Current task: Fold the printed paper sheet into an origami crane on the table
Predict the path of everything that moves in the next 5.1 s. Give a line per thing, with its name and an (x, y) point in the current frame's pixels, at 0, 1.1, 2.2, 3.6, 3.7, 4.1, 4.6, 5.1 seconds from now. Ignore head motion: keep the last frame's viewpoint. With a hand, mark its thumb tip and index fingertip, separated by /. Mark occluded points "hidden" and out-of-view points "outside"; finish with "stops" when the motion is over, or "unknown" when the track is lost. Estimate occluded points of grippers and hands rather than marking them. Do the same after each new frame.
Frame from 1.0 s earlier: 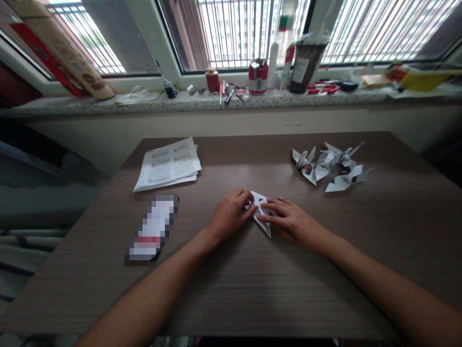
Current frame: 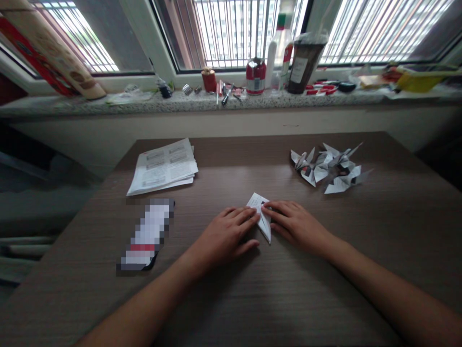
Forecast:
left hand: (258, 243)/(263, 217) (261, 243)/(265, 219) (254, 247)/(263, 222) (257, 271)/(269, 243) (256, 269)/(269, 242) (254, 267)/(267, 240) (257, 263)/(269, 241) (255, 260)/(269, 239)

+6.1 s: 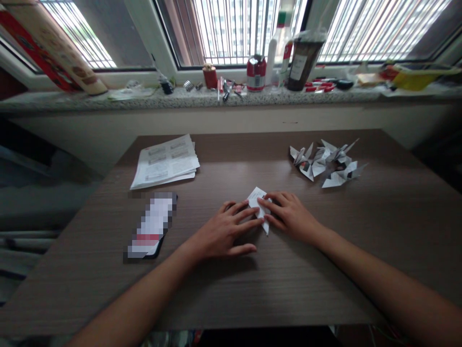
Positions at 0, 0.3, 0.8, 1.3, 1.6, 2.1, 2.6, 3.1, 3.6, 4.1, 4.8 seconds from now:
left hand: (256, 251)/(268, 221) (257, 246)/(267, 221) (258, 244)/(268, 219) (259, 239)/(261, 215) (253, 232)/(258, 212) (259, 238)/(261, 211) (254, 236)/(259, 213) (254, 237)/(259, 213) (254, 236)/(260, 213) (252, 235)/(260, 215) (251, 231)/(259, 216)
right hand: (266, 216)/(257, 202) (268, 215)/(260, 205) (268, 217)/(260, 205) (269, 218)/(258, 205) (273, 215)/(259, 205) (264, 231)/(257, 201) (265, 232)/(260, 199) unknown

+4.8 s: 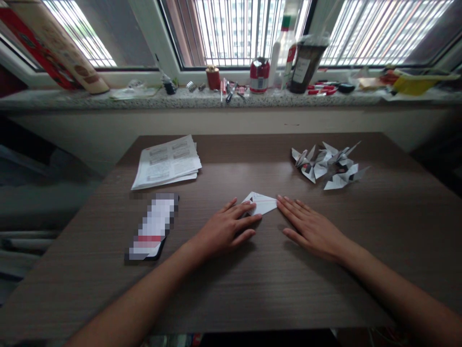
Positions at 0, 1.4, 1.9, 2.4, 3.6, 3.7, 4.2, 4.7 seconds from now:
white printed paper folded into a kite shape: (261, 203) (261, 201) (261, 201) (263, 202) (265, 211) (266, 211) (266, 212) (263, 215)
left hand: (253, 232)/(262, 218) (249, 200)/(250, 204) (247, 200)/(247, 206) (259, 220)/(265, 207) (255, 212)/(258, 199) (255, 211)/(258, 199) (262, 209)/(262, 202) (265, 210)/(262, 208)
right hand: (283, 231)/(278, 203) (276, 214)/(266, 208) (272, 218)/(264, 215) (270, 218)/(263, 217) (272, 208)/(272, 198) (273, 208)/(272, 197) (271, 208)/(267, 197) (270, 209)/(265, 206)

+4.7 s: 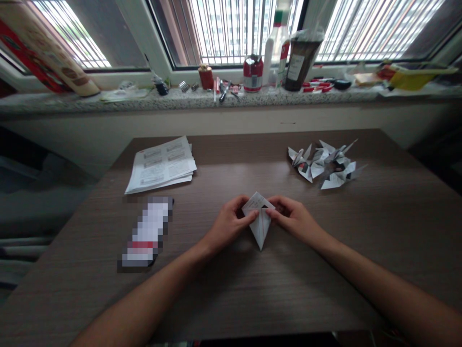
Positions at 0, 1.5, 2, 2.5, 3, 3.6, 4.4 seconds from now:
white printed paper folded into a kite shape: (259, 217) (264, 221) stops

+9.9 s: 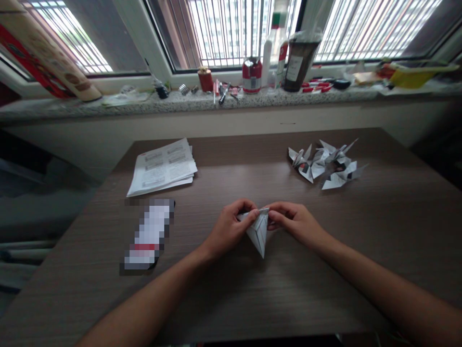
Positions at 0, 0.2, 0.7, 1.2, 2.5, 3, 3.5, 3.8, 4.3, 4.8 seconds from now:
white printed paper folded into a kite shape: (258, 228) (259, 231) (262, 222) (264, 225) (266, 229) (263, 226) (264, 211) stops
left hand: (260, 211)/(258, 216) (263, 214)/(260, 218) (259, 209)/(256, 213) (261, 212)/(259, 218) (263, 214)/(263, 218) (260, 211)/(259, 216) (261, 228)/(269, 213) (263, 233)/(268, 215) (261, 239)/(265, 216) (260, 238)/(265, 213)
right hand: (268, 215)/(261, 215) (266, 215)/(265, 219) (271, 208)/(270, 211) (268, 212)/(269, 218) (267, 215)/(267, 220) (270, 212)/(263, 217) (273, 207)/(270, 206) (273, 213)/(266, 209) (272, 212)/(259, 200) (273, 214)/(263, 197)

